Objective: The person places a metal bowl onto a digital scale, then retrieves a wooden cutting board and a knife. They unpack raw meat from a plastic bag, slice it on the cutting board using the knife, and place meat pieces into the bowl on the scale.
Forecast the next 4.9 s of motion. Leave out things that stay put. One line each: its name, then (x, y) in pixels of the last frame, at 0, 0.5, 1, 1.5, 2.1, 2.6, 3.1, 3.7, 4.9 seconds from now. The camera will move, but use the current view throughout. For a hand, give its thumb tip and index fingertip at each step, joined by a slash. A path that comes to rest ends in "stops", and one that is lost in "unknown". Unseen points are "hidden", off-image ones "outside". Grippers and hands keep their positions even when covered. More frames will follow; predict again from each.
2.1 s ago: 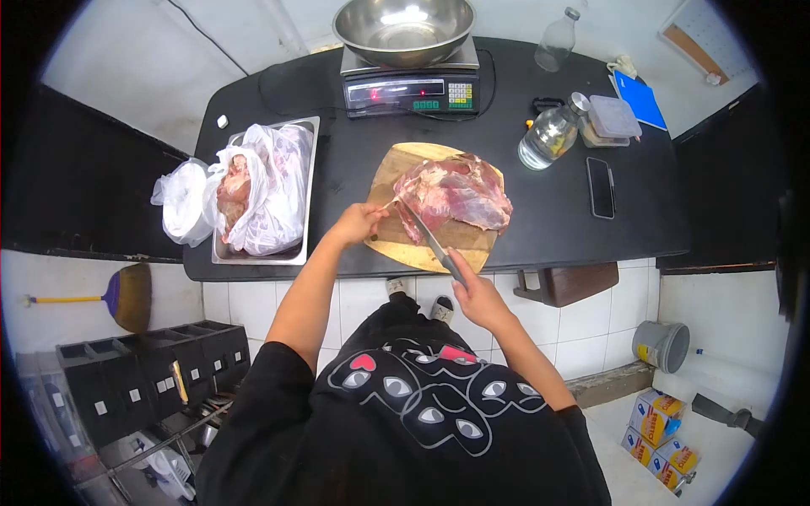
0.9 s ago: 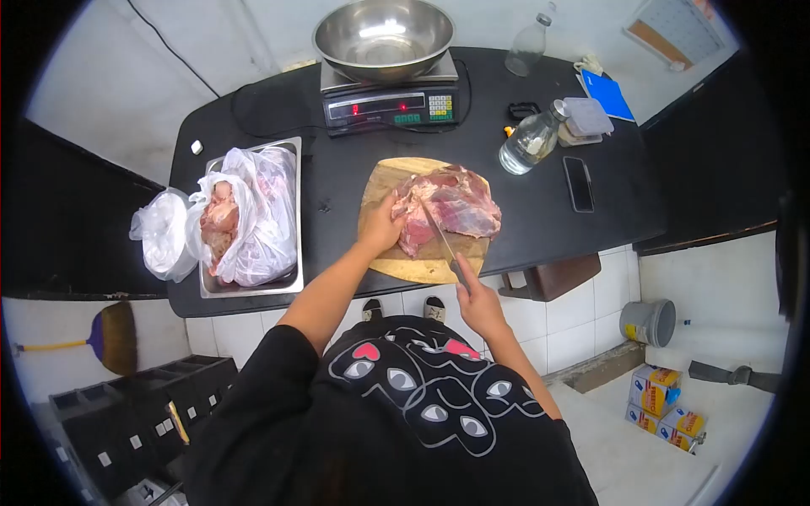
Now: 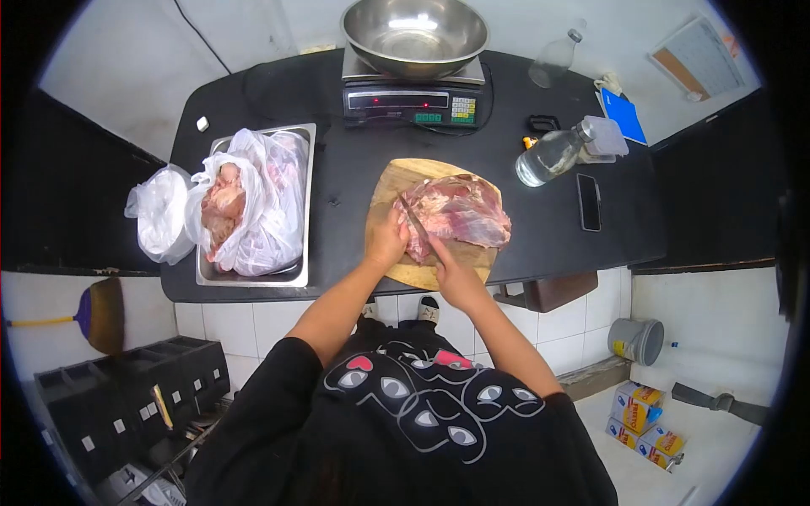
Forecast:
kitchen knife: (423, 231) (405, 233) (394, 216) (415, 282) (404, 248) (387, 244) (397, 285) (410, 278) (388, 254)
large slab of raw meat: (456, 214) (441, 217) (437, 215) (435, 217) (441, 218) (428, 217) stops
left hand: (403, 223)/(400, 213) (392, 227)/(391, 220) (389, 224)/(388, 216) (383, 218)/(381, 214) (387, 226)/(381, 216) (376, 232)/(368, 228) (359, 222)/(355, 213) (357, 237)/(354, 234) (361, 252)/(355, 248)
right hand: (439, 268)/(433, 236) (420, 268)/(416, 236) (410, 260)/(406, 227) (439, 334)/(434, 304) (418, 298)/(418, 265) (399, 285)/(397, 253) (414, 334)/(414, 302) (427, 328)/(424, 294) (407, 298)/(404, 269)

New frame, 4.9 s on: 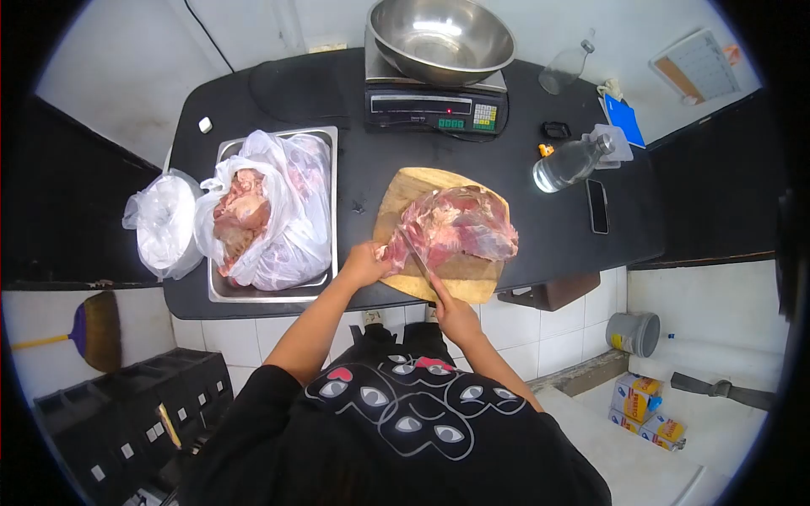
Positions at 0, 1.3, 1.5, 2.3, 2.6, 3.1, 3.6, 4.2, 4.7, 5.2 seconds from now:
kitchen knife: (420, 263) (445, 249) (452, 258) (441, 262) (435, 265) (409, 241) (447, 276) (449, 280) (433, 277) (431, 274)
large slab of raw meat: (458, 225) (467, 211) (467, 211) (460, 213) stops
small bunch of meat trimmings: hidden (387, 247) (401, 240) (391, 242) (396, 245) (398, 247) (393, 252) (399, 260) hidden hidden
left hand: (393, 262)/(385, 258) (396, 265)/(383, 246) (421, 258)/(412, 245) (404, 248)/(395, 243) (403, 245)/(399, 237) (400, 242)/(398, 239) (404, 249)/(397, 252) (413, 269)/(401, 261) (405, 270)/(401, 265) (405, 268)/(401, 264)
right hand: (441, 307)/(438, 278) (466, 284)/(455, 258) (474, 292)/(467, 263) (466, 296)/(454, 269) (463, 297)/(449, 272) (438, 277)/(425, 250) (474, 303)/(463, 276) (476, 311)/(463, 283) (466, 309)/(451, 282) (460, 305)/(446, 279)

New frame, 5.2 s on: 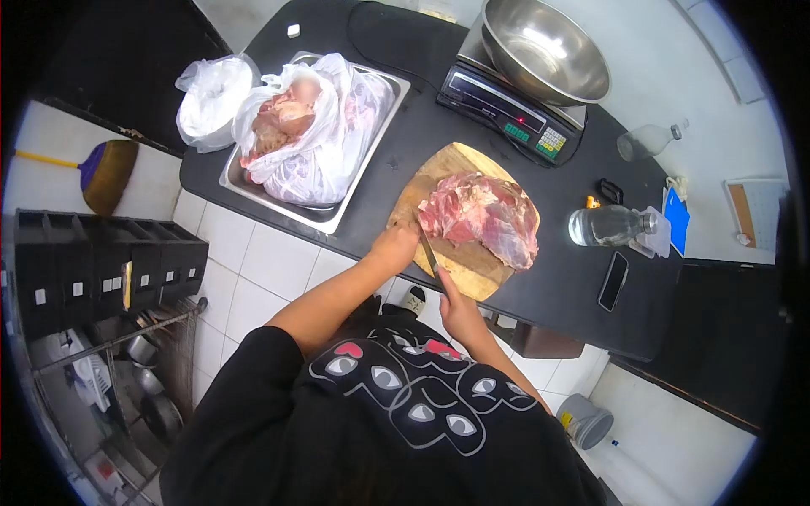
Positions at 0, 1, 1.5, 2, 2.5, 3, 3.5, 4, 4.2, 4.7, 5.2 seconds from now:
kitchen knife: (430, 256) (424, 241) (420, 227) (431, 249) (482, 241) (531, 294) (522, 298) (511, 308) (502, 311) (511, 296) (543, 298)
large slab of raw meat: (480, 216) (480, 216) (480, 216) (480, 216) (480, 216) (480, 216) (480, 216) (491, 217) (490, 217) (526, 215) (494, 220)
small bunch of meat trimmings: hidden hidden (415, 234) (384, 219) (422, 200) (424, 190) (532, 51) (542, 56) stops
left hand: (410, 239)/(408, 233) (412, 238)/(412, 232) (412, 239)/(413, 233) (395, 225)/(385, 220) (441, 253)/(434, 204) (441, 198)/(440, 193) (574, 69)/(568, 49) (497, 202)/(498, 176) (499, 205)/(508, 182) (549, 204)/(565, 175) (466, 233)/(469, 208)
right hand: (443, 299)/(442, 267) (435, 285)/(435, 253) (433, 280)/(433, 249) (444, 299)/(445, 267) (477, 288)/(491, 258) (511, 330)/(536, 307) (494, 339)/(518, 318) (491, 346)/(516, 323) (486, 354)/(507, 330) (499, 337)/(515, 311) (528, 338)/(550, 313)

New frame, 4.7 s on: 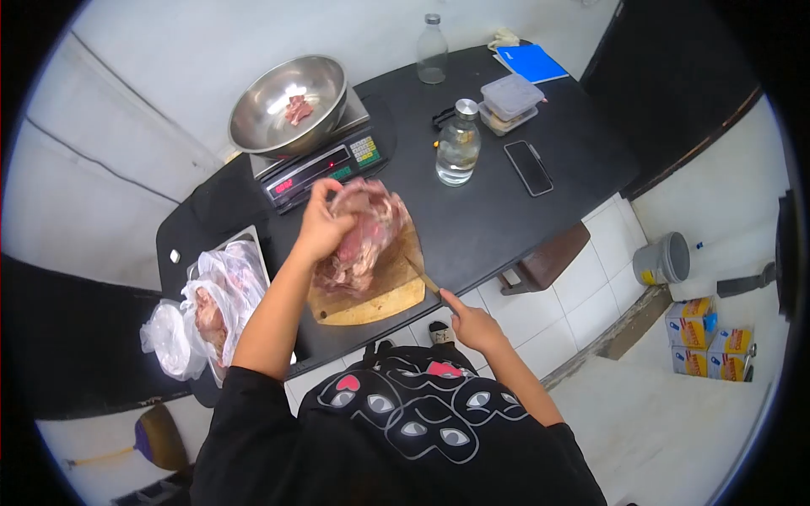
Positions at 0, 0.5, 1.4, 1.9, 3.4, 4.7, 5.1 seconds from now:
kitchen knife: (432, 285) (445, 264) (369, 260) (427, 291) (381, 273) (342, 282) (399, 320)
large slab of raw meat: (362, 234) (379, 246) (374, 241) (374, 246) (378, 243) (366, 251) (366, 251)
palm-sized slice of raw meat: hidden hidden hidden hidden hidden (347, 298) (331, 304)
left hand: (351, 218)/(340, 188) (362, 280)/(350, 262) (370, 280)/(368, 273) (353, 288)/(348, 279) (364, 273)/(353, 270) (338, 297)/(324, 300) (320, 302)/(310, 295)
right hand: (456, 319)/(447, 290) (467, 301)/(461, 267) (405, 285)/(386, 264) (462, 316)/(444, 293) (417, 293)/(398, 274) (376, 305)/(359, 285) (432, 345)/(414, 322)

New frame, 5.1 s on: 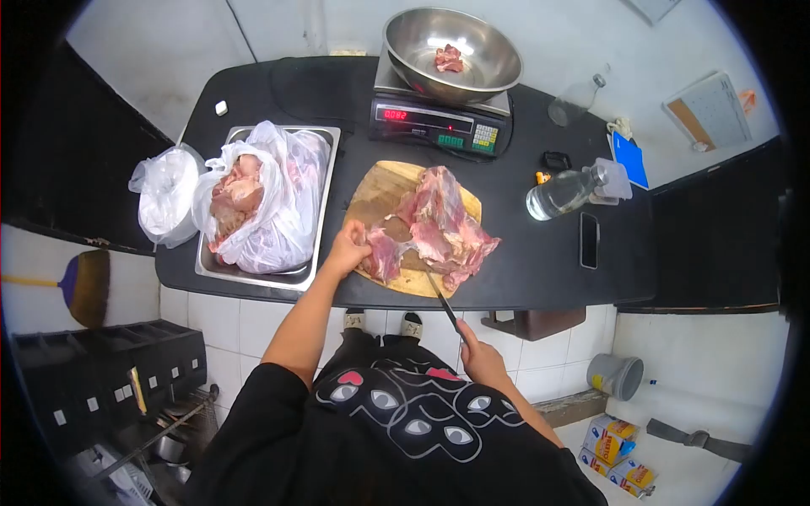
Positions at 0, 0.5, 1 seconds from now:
kitchen knife: (445, 306) (411, 247) (428, 229)
palm-sized slice of raw meat: (382, 254) (386, 264) (343, 277)
left hand: (372, 246)/(366, 233) (388, 258)/(373, 250) (342, 282)/(348, 272)
right hand: (463, 344)/(460, 316) (424, 287)/(421, 259) (432, 257)/(434, 228)

